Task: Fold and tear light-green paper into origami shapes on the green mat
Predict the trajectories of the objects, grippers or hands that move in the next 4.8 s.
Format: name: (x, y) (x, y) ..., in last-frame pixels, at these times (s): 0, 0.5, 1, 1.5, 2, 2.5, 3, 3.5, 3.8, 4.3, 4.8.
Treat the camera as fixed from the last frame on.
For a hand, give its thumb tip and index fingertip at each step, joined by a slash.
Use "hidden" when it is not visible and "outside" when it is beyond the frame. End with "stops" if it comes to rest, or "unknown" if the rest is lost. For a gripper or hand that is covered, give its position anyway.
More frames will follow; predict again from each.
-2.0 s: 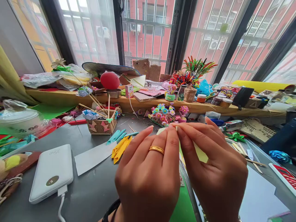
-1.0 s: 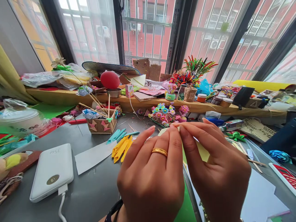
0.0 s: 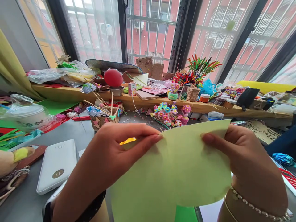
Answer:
light-green paper sheet: (170, 170) (170, 168) (162, 159) (171, 122) (174, 124) (173, 140) (171, 140) (130, 192) (134, 189) (147, 188) hidden
pink patterned ruler: (181, 170) (181, 170) (181, 170) (181, 170) (181, 170) (181, 170) (181, 170) (181, 170) (177, 158) (182, 159) (181, 180)
left hand: (158, 139)/(163, 139) (161, 138)/(165, 141) (155, 129)/(158, 129) (143, 111)/(132, 88) (149, 110)/(148, 110) (140, 115)/(136, 113) (137, 118)/(135, 112) (127, 150)/(121, 156) (127, 155)/(125, 158) (137, 155)/(134, 157) unknown
right hand: (203, 138)/(200, 137) (203, 138)/(198, 134) (196, 137)/(193, 130) (203, 116)/(204, 112) (213, 118)/(209, 110) (217, 120)/(215, 119) (214, 120)/(209, 119) (171, 157)/(174, 158) (184, 172)/(176, 167) (183, 158)/(179, 149) (174, 162)/(170, 165)

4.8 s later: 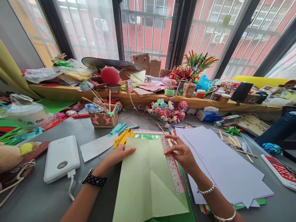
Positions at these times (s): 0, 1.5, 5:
light-green paper sheet: hidden (146, 178) (158, 162)
pink patterned ruler: (173, 165) (152, 166) hidden
right hand: (168, 152)/(164, 155) (150, 174)/(148, 153) unknown

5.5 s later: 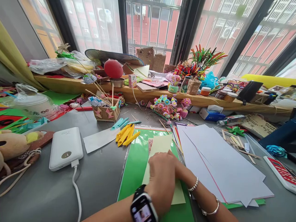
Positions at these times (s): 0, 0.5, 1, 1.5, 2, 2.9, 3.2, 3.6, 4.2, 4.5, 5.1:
light-green paper sheet: (160, 157) (147, 160) (145, 158) (145, 158) (162, 152) (163, 151) (163, 151) (152, 155) (162, 150) (159, 149) (162, 146)
pink patterned ruler: (150, 147) (155, 152) (153, 168) (153, 171) (152, 174) hidden hidden (151, 169) (152, 172) (150, 173) (151, 170)
left hand: (158, 165)/(163, 170) (135, 148)/(130, 158) (136, 147)/(130, 156) (135, 156)/(131, 161) (143, 165)/(148, 160) (149, 170)/(157, 163) (148, 172)/(155, 165) (135, 158)/(139, 161) (142, 167)/(150, 163) (135, 171)/(144, 173) (141, 159)/(146, 163)
right hand: (153, 166)/(151, 160) (154, 159)/(155, 140) (153, 177)/(153, 152) unknown

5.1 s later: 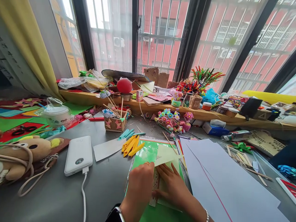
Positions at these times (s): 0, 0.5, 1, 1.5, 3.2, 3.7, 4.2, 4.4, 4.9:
light-green paper sheet: (166, 158) (167, 161) (159, 165) (169, 167) (169, 173) (170, 173) (169, 175) (177, 185) (153, 181)
pink patterned ruler: (155, 183) (157, 183) (156, 184) (156, 172) (158, 163) (158, 164) (158, 164) (156, 178) (158, 188)
left hand: (147, 168)/(151, 173) (150, 174)/(156, 177) (141, 179)/(143, 176) (145, 186)/(153, 185) (147, 193)/(153, 187) (148, 194)/(155, 189) (146, 197)/(152, 191) (151, 200)/(157, 194) (131, 189)/(126, 203)
right hand: (154, 194)/(155, 166) (155, 193)/(153, 171) (156, 192)/(156, 167) (156, 189)/(154, 179) (156, 185)/(153, 179) unknown

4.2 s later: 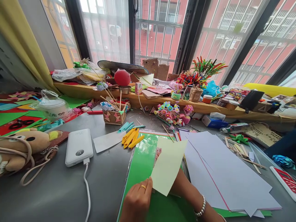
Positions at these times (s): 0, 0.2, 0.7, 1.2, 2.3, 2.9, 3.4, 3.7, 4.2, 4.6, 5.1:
light-green paper sheet: (168, 165) (176, 173) (153, 171) (147, 150) (154, 139) (164, 155) (163, 156) (163, 155) (162, 156) (160, 155) (161, 158)
pink patterned ruler: (158, 154) (156, 168) (157, 177) stops
left hand: (146, 185)/(152, 180) (151, 188)/(157, 182) (131, 178)/(126, 191) (132, 167)/(129, 175) (149, 138)/(150, 137) (157, 148)/(154, 153) (157, 148)/(158, 151) (156, 149)/(158, 150) (156, 147)/(156, 151) (154, 146)/(154, 148) (152, 147)/(151, 147)
right hand: (156, 174)/(153, 163) (157, 175)/(154, 158) (155, 181)/(153, 158) (164, 149)/(164, 153) (165, 151)/(163, 133) (164, 147)/(163, 143) (163, 148)/(162, 146) (163, 148)/(162, 145) (161, 149)/(162, 146) (168, 145)/(166, 146) (168, 146)/(170, 148)

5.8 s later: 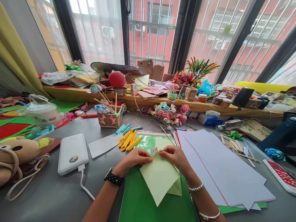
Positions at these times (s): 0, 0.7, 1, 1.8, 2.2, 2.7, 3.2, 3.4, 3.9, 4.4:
light-green paper sheet: (159, 176) (157, 171) (156, 172) (150, 170) (151, 176) (153, 175) (152, 173) (151, 168) (156, 176) (158, 171)
left hand: (154, 160)/(152, 161) (152, 157)/(149, 159) (153, 158)/(152, 159) (151, 152)/(149, 155) (155, 156)/(152, 160) (153, 152)/(152, 158) (153, 152)/(151, 158) (151, 149)/(148, 156) (155, 155)/(154, 158) (151, 151)/(150, 156)

